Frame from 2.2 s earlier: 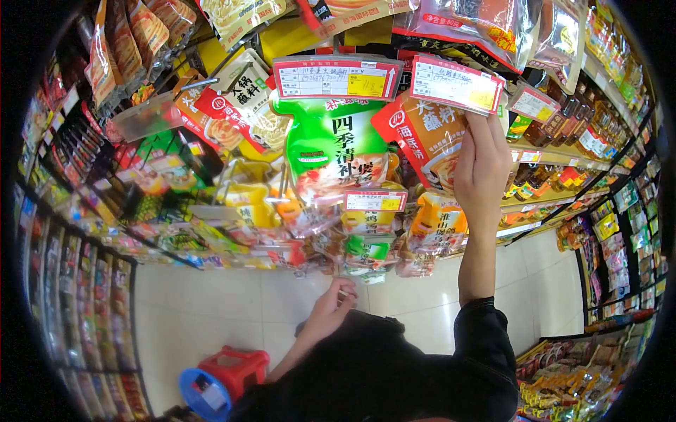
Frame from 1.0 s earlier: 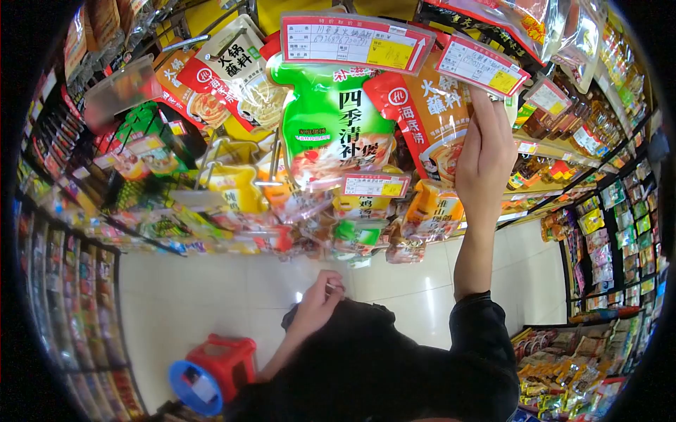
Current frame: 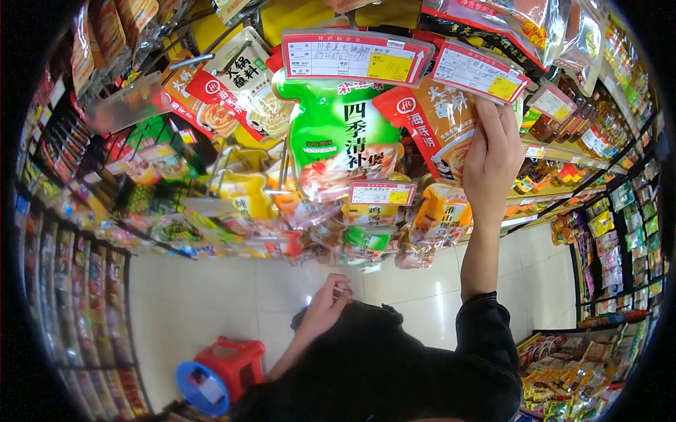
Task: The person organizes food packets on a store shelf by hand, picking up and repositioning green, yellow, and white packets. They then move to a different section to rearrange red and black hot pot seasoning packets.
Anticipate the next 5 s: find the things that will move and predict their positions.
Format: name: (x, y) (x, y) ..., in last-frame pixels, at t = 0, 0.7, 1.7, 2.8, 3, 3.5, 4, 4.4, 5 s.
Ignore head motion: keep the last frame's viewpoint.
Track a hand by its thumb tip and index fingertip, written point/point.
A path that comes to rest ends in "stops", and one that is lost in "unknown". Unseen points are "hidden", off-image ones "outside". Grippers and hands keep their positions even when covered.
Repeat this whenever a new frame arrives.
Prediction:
orange and red hot pot sauce packet: (437, 127) (430, 127) (429, 108) (443, 113) (443, 113) (443, 113) (443, 113) hidden hidden
cream and red hot pot sauce packet: (247, 84) (247, 84) (247, 84) (198, 120) (180, 147) (382, 259) (458, 155) (447, 126) (435, 120)
left hand: (346, 294)/(346, 282) (340, 293)/(338, 282) (339, 293)/(339, 286) (166, 126)/(166, 118) (141, 131)/(146, 112) (330, 256)/(326, 253) (373, 276)/(366, 262) (379, 285)/(378, 274) (370, 284)/(367, 273)
right hand: (481, 123)/(473, 94) (478, 122)/(471, 92) (451, 107)/(461, 89) (386, 292)/(377, 285) (380, 291)/(369, 284) (392, 279)/(402, 242) (480, 153)/(491, 116) (466, 111)/(469, 90) (458, 104)/(465, 81)

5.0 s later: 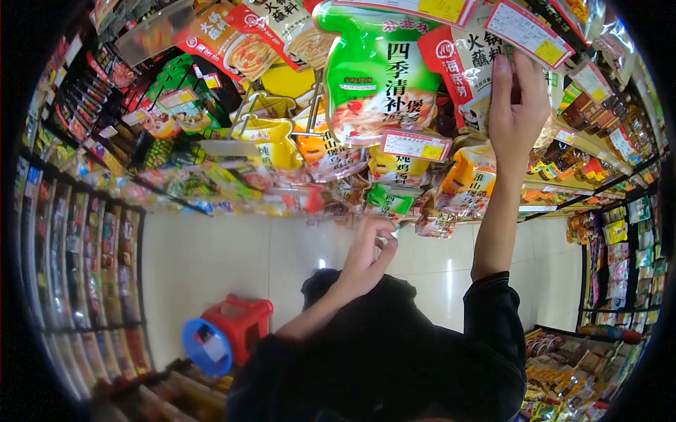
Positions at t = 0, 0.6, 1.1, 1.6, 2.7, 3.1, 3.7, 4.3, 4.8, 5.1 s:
cream and red hot pot sauce packet: (477, 74) (474, 78) (475, 63) (477, 66) (470, 52) (470, 49) (472, 50) (469, 53) (474, 58) (470, 76)
left hand: (393, 243)/(391, 231) (395, 241)/(393, 228) (391, 246)/(392, 233) (399, 261)/(400, 249) (400, 274)/(403, 264) (401, 275)/(404, 267) (403, 277)/(407, 270) (401, 281)/(408, 279) (395, 286)/(398, 281) (288, 210)/(290, 204)
right hand: (502, 61)/(509, 40) (495, 66)/(501, 45) (498, 44)/(512, 44) (489, 64)/(512, 52) (462, 76)/(458, 33) (460, 74)/(460, 40) (467, 78)/(461, 37) (466, 79)/(455, 33) (483, 102)/(473, 62) (397, 258)/(385, 253)

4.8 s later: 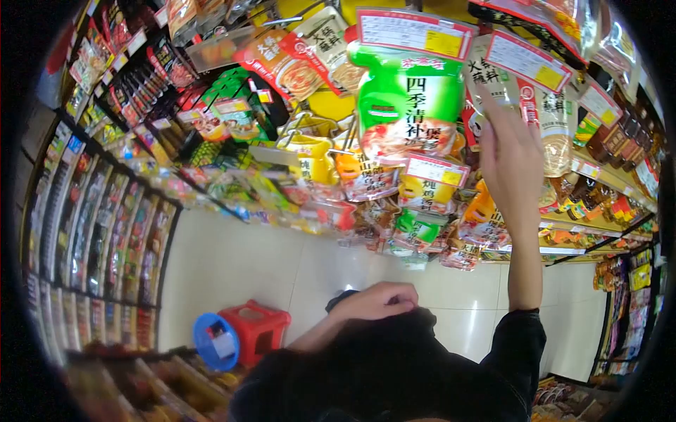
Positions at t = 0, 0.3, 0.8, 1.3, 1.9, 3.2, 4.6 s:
cream and red hot pot sauce packet: (488, 90) (490, 109) stops
yellow chicken soup mix packet: (311, 164) (311, 164) (311, 166) (307, 166) (294, 202) (430, 216) (423, 207)
left hand: (407, 304)/(411, 300) (318, 216)/(321, 211) (316, 190)/(298, 176) (303, 190)/(291, 172) (272, 213)/(273, 195) (429, 180)/(429, 171) (415, 166)/(410, 153)
right hand: (494, 129)/(483, 92) (410, 273)/(400, 267) (386, 273)/(379, 268) (374, 268)/(368, 261) (363, 256)/(357, 247) (439, 224)/(465, 199) (437, 213)/(455, 198)

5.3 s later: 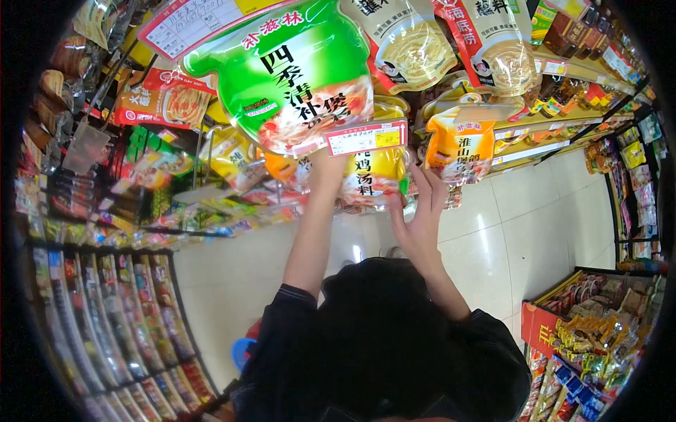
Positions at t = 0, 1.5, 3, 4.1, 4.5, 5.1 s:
orange and white yam soup mix packet: (288, 169) (278, 182) (402, 237) (474, 164) (473, 157) (472, 156)
left hand: (352, 131)/(348, 124) (243, 177)/(251, 180) (369, 247)/(363, 230) (477, 163)/(477, 126) stops
right hand: (394, 197)/(413, 166) (396, 240)/(388, 232) (424, 224)/(440, 186) (492, 149)/(504, 123) (494, 147)/(506, 121) (493, 152)/(510, 125)

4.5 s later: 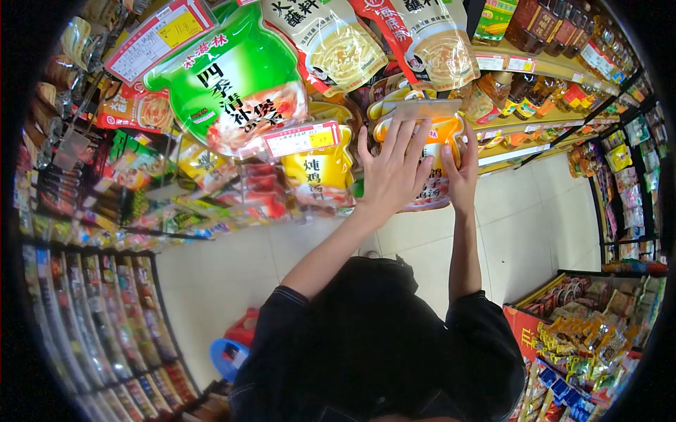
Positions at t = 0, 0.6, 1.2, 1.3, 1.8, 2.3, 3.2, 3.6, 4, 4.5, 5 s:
orange and red hot pot sauce packet: (135, 109) (135, 109) (135, 109) (135, 109) (135, 109) (135, 109) (135, 109) (137, 109) (105, 158) (105, 174) (99, 194)
left hand: (427, 158)/(425, 121) (429, 161)/(425, 125) (428, 155)/(424, 120) (427, 153)/(423, 119) (428, 147)/(420, 114) (414, 196)/(414, 162) (104, 122)/(91, 124) (106, 122)/(103, 122) (76, 136)/(78, 131) (79, 144)/(84, 133) (66, 187)/(66, 179)
right hand: (444, 145)/(460, 118) (444, 150)/(464, 123) (443, 144)/(460, 119) (443, 141)/(455, 119) (441, 136)/(450, 129) (473, 172)/(478, 158) (428, 226)/(430, 213) (421, 238)/(419, 227) (404, 236)/(399, 228) (377, 227)/(373, 219) (370, 221)/(366, 216)

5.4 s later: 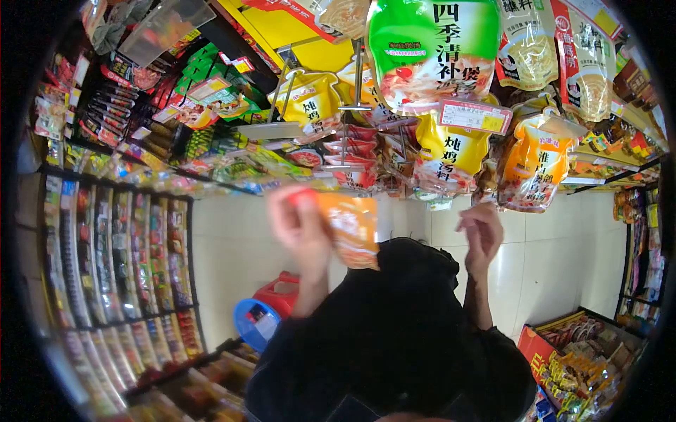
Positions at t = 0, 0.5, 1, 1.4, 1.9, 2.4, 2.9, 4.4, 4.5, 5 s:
orange and red hot pot sauce packet: (343, 225) (364, 162) (359, 145) (361, 138) (356, 105) (354, 90) stops
cream and red hot pot sauce packet: (333, 15) (333, 15) (333, 15) (333, 15) (333, 15) (333, 15) (333, 15) (264, 57) (260, 60) (341, 211)
left hand: (295, 191)/(294, 186) (342, 149)/(333, 146) (349, 121)/(348, 120) (349, 110)/(346, 109) (350, 85)/(344, 86) (346, 80)/(327, 69) (282, 127)/(280, 125) (230, 19)/(248, 12) (226, 26)/(245, 16) (319, 198)/(302, 174)
right hand: (466, 219)/(462, 211) (379, 157)/(380, 137) (374, 134)/(373, 118) (375, 128)/(377, 108) (371, 131)/(370, 108) (378, 181)/(369, 167) (393, 199)/(385, 192) (397, 213)/(387, 207) (398, 213)/(388, 206) (398, 204)/(389, 192)

